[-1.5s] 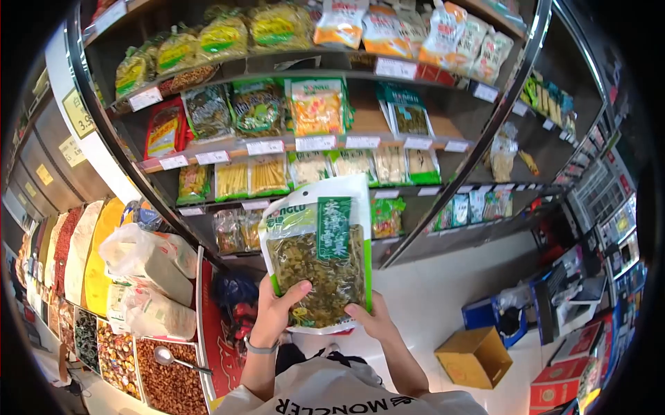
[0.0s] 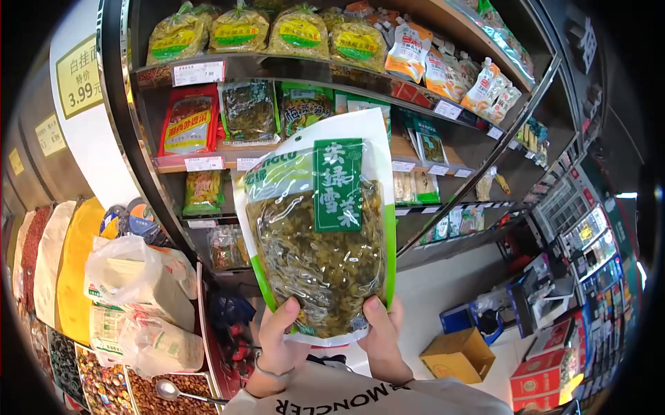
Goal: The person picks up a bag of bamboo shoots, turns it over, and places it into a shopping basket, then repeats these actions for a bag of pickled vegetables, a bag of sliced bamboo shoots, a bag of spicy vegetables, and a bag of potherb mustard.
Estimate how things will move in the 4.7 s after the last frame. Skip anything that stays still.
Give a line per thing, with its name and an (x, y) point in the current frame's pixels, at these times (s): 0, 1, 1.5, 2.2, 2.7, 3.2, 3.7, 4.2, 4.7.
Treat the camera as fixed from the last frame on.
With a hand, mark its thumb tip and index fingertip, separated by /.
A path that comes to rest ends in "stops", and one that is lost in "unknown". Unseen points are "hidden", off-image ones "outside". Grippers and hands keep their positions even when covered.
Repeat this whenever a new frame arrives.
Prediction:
green and white bag of potherb mustard: (320, 230) (322, 241) (328, 245) (295, 255) (308, 250) (320, 264) (372, 258) (310, 260) (312, 272)
left hand: (285, 300)/(301, 270) (277, 323)/(282, 282) (276, 319)/(287, 283) (281, 306)/(301, 273) (264, 298)/(290, 266) (267, 300)/(288, 281) (314, 308)/(296, 237) (268, 317)/(282, 287) (271, 318)/(270, 320)
right hand: (371, 301)/(354, 276) (355, 325)/(345, 290) (356, 330)/(347, 296) (310, 330)/(305, 312) (359, 325)/(371, 300) (354, 332)/(355, 294) (340, 326)/(359, 303) (330, 367)/(328, 356) (367, 347)/(357, 301)

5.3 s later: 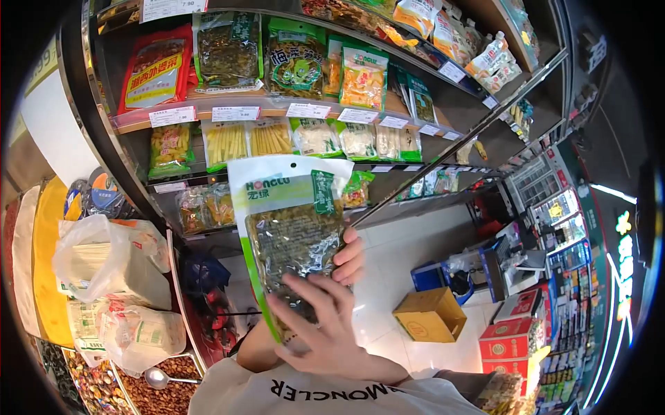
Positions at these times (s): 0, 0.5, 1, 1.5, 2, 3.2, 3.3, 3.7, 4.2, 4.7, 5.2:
green and white bag of potherb mustard: (294, 241) (327, 188) (238, 62) (224, 60) (231, 52) stops
green and white bag of potherb mustard: hidden hidden (302, 264) (302, 264) hidden (303, 278) (305, 277) (315, 267) (365, 291) (407, 278) (431, 282)
left hand: (313, 227)/(343, 237) (286, 182)/(282, 182) (222, 58)/(211, 39) (213, 55)/(203, 43) (245, 217)/(247, 204) (291, 275)/(291, 279) (293, 275)/(292, 278) (307, 270)/(299, 268) (355, 266)/(354, 263) (418, 313)/(412, 294) (451, 318)/(447, 303)
right hand: (292, 328)/(281, 303) (342, 245)/(359, 215) (255, 76)/(262, 59) (243, 56)/(258, 39) (325, 238)/(329, 227) (314, 352)/(330, 351) (314, 351)/(330, 350) (318, 349)/(332, 346) (386, 305)/(364, 300) (434, 313)/(430, 300) (456, 318)/(451, 306)

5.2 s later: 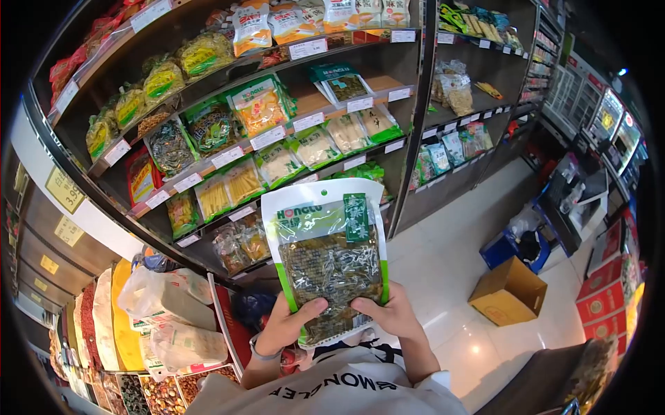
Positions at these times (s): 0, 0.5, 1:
green and white bag of potherb mustard: (327, 261) (317, 239) (336, 243)
left hand: (323, 301)/(325, 283) (342, 303)/(338, 258) (299, 290)/(334, 253)
right hand: (354, 303)/(349, 287) (327, 328)/(337, 273) (374, 306)/(377, 262)

